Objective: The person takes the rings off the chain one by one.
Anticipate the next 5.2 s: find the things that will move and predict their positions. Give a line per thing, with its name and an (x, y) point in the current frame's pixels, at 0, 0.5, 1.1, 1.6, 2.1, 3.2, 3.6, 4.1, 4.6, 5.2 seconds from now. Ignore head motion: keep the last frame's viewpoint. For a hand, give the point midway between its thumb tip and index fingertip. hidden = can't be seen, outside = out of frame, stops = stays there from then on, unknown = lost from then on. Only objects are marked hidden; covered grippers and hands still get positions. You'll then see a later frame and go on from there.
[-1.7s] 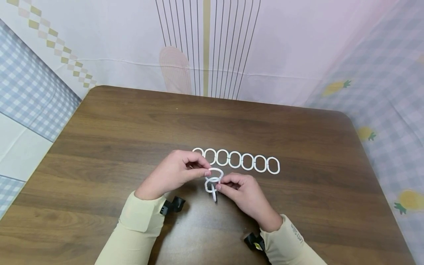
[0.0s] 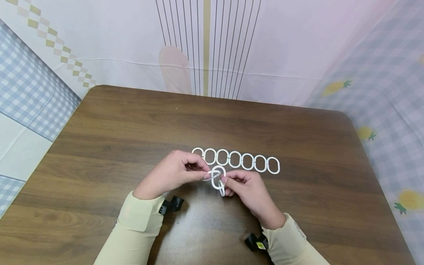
white plastic oval ring: (211, 175) (211, 175) (211, 175) (206, 173) (201, 165) (188, 155) (186, 154) stops
left hand: (211, 176) (211, 177) (211, 177) (207, 172) (200, 162) (187, 150) (184, 148) (182, 151) stops

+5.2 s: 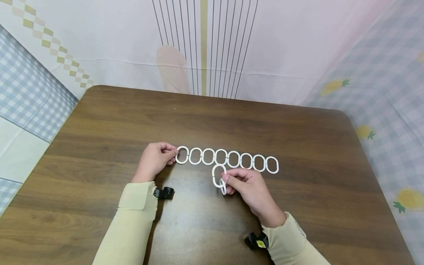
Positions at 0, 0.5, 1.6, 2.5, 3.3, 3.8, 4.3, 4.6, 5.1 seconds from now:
white plastic oval ring: (223, 187) (222, 188) (224, 186) (224, 186) (224, 186) (223, 187) (220, 182) (216, 177) (211, 173)
left hand: (179, 152) (179, 152) (185, 150) (210, 168) (224, 181) (222, 182) (218, 176) (216, 173) (212, 169)

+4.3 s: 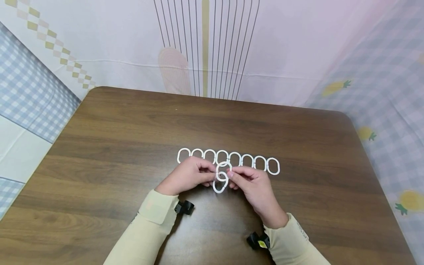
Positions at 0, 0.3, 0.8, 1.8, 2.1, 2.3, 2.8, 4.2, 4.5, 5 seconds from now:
white plastic oval ring: (224, 172) (223, 172) (221, 174) (218, 176) (219, 175) (219, 175) (221, 173) (244, 161) (248, 161) (259, 157)
white plastic oval ring: (221, 183) (217, 178) (212, 174) (209, 171) (209, 171) (209, 171) (207, 168) (207, 164) stops
left hand: (219, 177) (217, 174) (213, 170) (210, 167) (209, 167) (208, 166) (207, 164) (206, 160) stops
right hand: (229, 172) (228, 172) (226, 176) (223, 179) (223, 179) (224, 179) (226, 177) (249, 161) (254, 161) (264, 158)

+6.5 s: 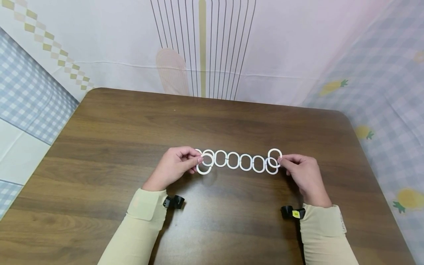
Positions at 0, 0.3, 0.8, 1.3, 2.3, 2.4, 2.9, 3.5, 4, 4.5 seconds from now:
white plastic oval ring: (275, 158) (276, 160) (281, 162) (285, 162) (286, 165) stops
white plastic oval ring: (205, 163) (205, 164) (205, 165) (205, 164) (204, 164) (203, 163) (205, 164) (205, 165) (205, 168) (209, 171)
left hand: (204, 160) (204, 160) (204, 160) (204, 160) (203, 160) (203, 160) (204, 161) (204, 162) (205, 163) (209, 167)
right hand: (280, 159) (281, 160) (286, 162) (291, 162) (291, 166) (290, 167) (290, 169) (291, 163) (285, 159) (267, 162)

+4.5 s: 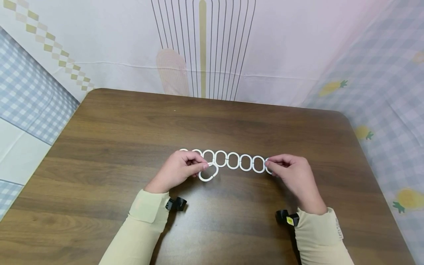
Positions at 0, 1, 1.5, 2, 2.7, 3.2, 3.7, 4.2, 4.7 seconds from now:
white plastic oval ring: (209, 172) (219, 186) (223, 193) (225, 195) (214, 181) (206, 173) (193, 161) (185, 155) (180, 154)
left hand: (209, 167) (221, 181) (226, 187) (229, 191) (215, 176) (206, 168) (190, 157) (182, 153) (177, 151)
right hand: (267, 162) (240, 177) (231, 185) (227, 189) (234, 183) stops

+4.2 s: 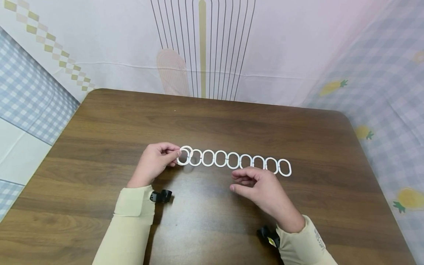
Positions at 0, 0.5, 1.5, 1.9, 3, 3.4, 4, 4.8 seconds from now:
white plastic oval ring: (185, 155) (180, 154) (176, 154) (175, 154) (174, 154) stops
left hand: (182, 153) (177, 151) (173, 151) (172, 151) (171, 151) stops

